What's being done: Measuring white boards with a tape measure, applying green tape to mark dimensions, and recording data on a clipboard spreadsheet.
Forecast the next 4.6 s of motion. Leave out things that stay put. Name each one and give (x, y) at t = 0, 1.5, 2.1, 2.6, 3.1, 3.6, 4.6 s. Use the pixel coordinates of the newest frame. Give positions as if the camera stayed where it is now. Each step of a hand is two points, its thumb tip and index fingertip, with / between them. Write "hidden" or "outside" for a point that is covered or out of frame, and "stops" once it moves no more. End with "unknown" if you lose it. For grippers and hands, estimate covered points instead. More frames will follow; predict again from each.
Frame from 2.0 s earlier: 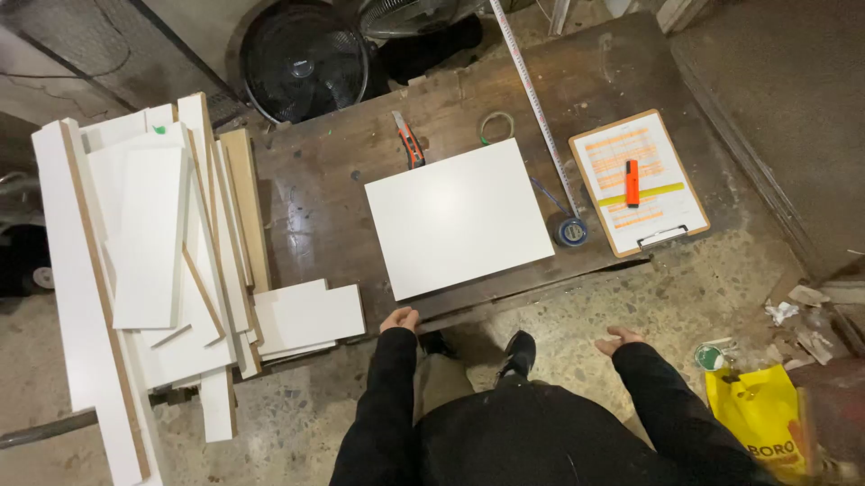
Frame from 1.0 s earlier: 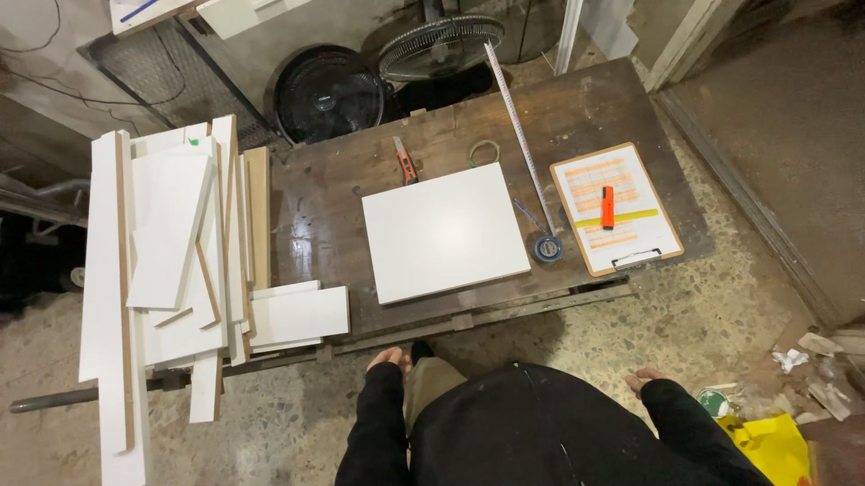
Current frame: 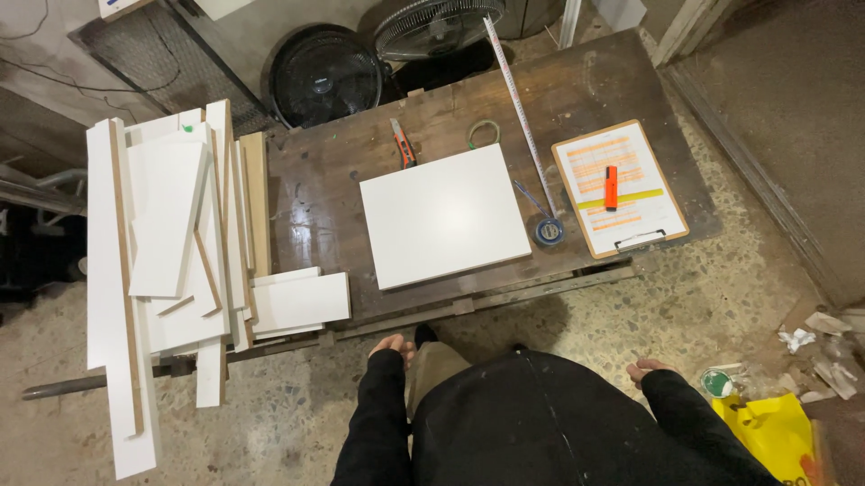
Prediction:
blue tape measure: (549, 231) (549, 231) (527, 221) (536, 243) (516, 352) (534, 288) (559, 285)
left hand: (400, 334)/(402, 333) (426, 353)/(405, 325) (457, 279)/(455, 261) (464, 248)/(466, 214) (467, 242)/(466, 210) (471, 238)/(467, 213) (485, 242)/(485, 211)
right hand: (625, 365)/(635, 361) (565, 260)/(605, 229) (524, 256)/(557, 240) (557, 274)/(572, 274) (515, 380)/(531, 370) (533, 320)/(550, 323) (545, 323)/(566, 328)

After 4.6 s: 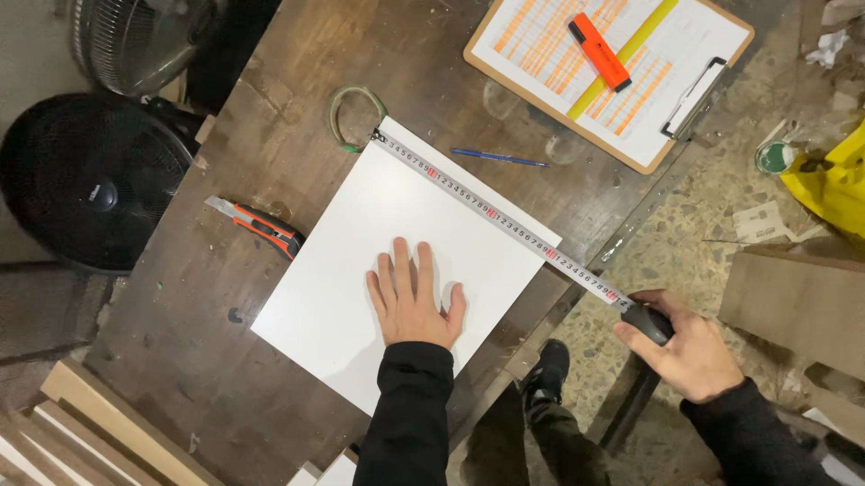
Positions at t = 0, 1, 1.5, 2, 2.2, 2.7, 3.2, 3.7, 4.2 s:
blue tape measure: (646, 323) (646, 324) (621, 263) (516, 110) (510, 102) (421, 131) stops
left hand: (455, 284)/(421, 245) (452, 283)/(418, 243) (442, 305)/(409, 271) (430, 326)/(391, 296) (436, 326)/(395, 294) (430, 322)/(386, 291) stops
right hand: (620, 329)/(639, 300) (617, 332)/(641, 299) (606, 292)/(597, 247) (534, 151)/(506, 136) (518, 124)/(492, 114) (432, 163)/(420, 144) (434, 161)/(418, 132) stops

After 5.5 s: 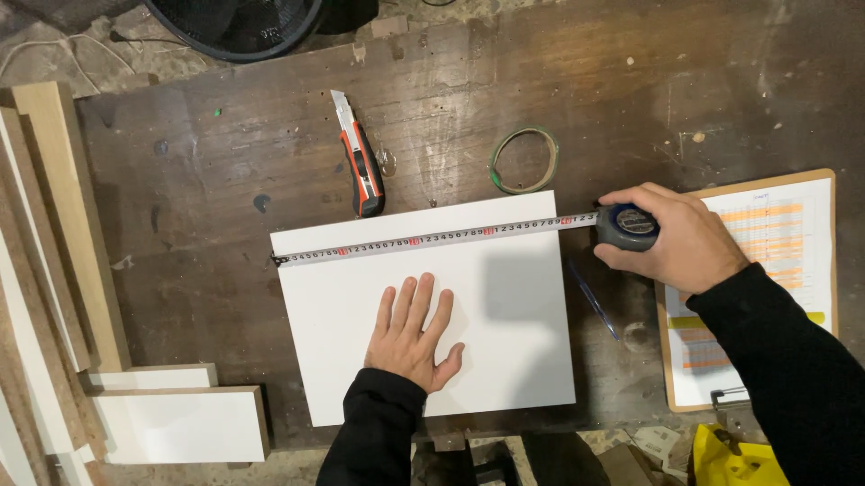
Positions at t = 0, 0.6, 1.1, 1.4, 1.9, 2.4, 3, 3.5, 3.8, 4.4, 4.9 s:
blue tape measure: (627, 225) (731, 177) (753, 111) (743, 133) stops
orange highlighter: (742, 317) (742, 317) (742, 317) (742, 317) (844, 322) (854, 214) (838, 224) (758, 271) (602, 263) stops
yellow ruler strip: (689, 321) (689, 321) (689, 321) (689, 321) (689, 321) (689, 321) (689, 321) (689, 321) (689, 321) (763, 314) (760, 333)
left hand: (457, 345)/(446, 291) (459, 347)/(449, 293) (460, 347)/(451, 295) (459, 344)/(451, 293) (499, 315)/(469, 286) (559, 277)/(520, 227) stops
right hand: (597, 255)/(607, 208) (696, 208)/(704, 156) (712, 129)/(809, 42) (809, 271)/(851, 265) (780, 296)/(823, 304) (809, 221)/(843, 206) (817, 321)/(855, 298) (756, 293)/(770, 289) (677, 330)/(698, 312) (788, 313)/(786, 302) (789, 332)/(787, 321)

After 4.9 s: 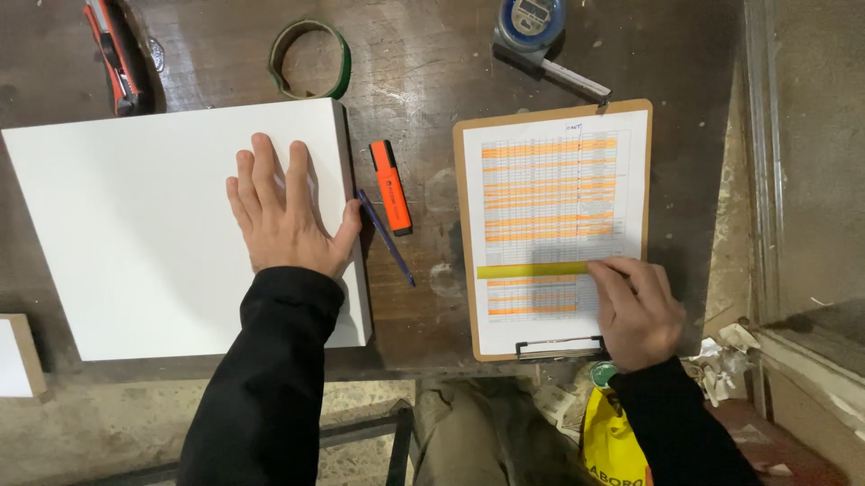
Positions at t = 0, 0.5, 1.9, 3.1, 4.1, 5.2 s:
yellow ruler strip: (541, 269) (545, 264) (556, 236) stops
right hand: (599, 275)/(594, 261) (600, 268)/(597, 256) (596, 268)/(605, 245) (524, 302)/(556, 246) (527, 295)/(555, 243) (528, 293)/(556, 248)

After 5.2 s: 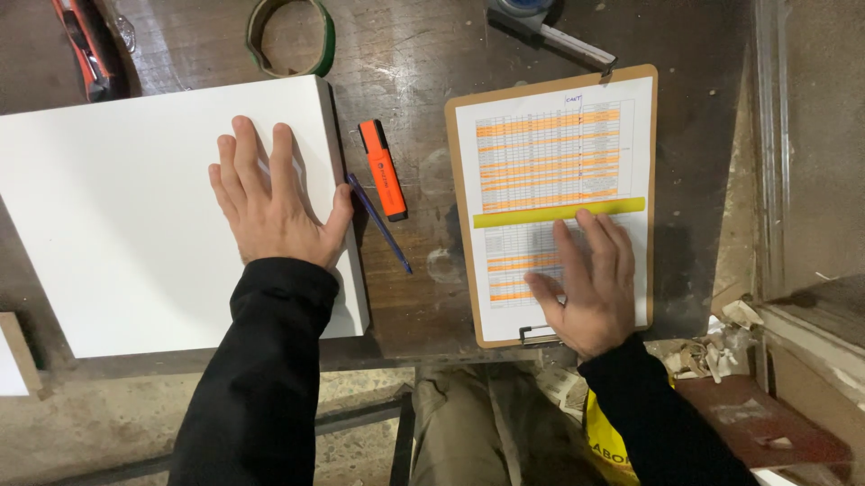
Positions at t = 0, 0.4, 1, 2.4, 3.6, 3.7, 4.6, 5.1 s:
left hand: (344, 190)/(280, 128) (343, 193)/(280, 129) (345, 194)/(282, 130) (345, 193)/(282, 129) (333, 191)/(277, 134) (331, 190)/(273, 133) (319, 196)/(271, 137) (290, 245)/(258, 182)
right hand: (530, 278)/(559, 230) (530, 279)/(559, 233) (529, 280)/(562, 232) (532, 283)/(561, 244) (517, 302)/(540, 280) (479, 305)/(501, 284) (352, 242)/(371, 217) (347, 233)/(378, 183)

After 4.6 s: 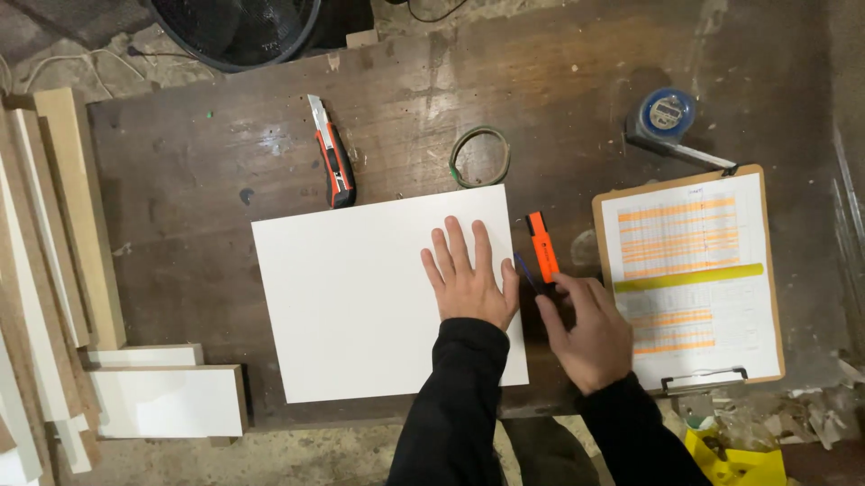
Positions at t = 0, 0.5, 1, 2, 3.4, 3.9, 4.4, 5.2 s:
orange highlighter: (543, 247) (535, 234) (523, 203) (541, 219) stops
wide white rectangular board: (393, 297) (393, 297) (393, 297) (411, 323) (419, 326) stops
green tape roll: (480, 157) (480, 157) (480, 157) (480, 229) (518, 401) outside outside hidden
left hand: (505, 263)/(475, 223) (487, 300)/(467, 255) (463, 353)/(441, 301) (366, 402)/(337, 419) (498, 455)/(489, 389) outside unknown
right hand: (543, 295)/(557, 276) (528, 290)/(555, 251) (510, 223)/(510, 195) (459, 266)/(475, 255) (519, 440)/(525, 424) outside unknown

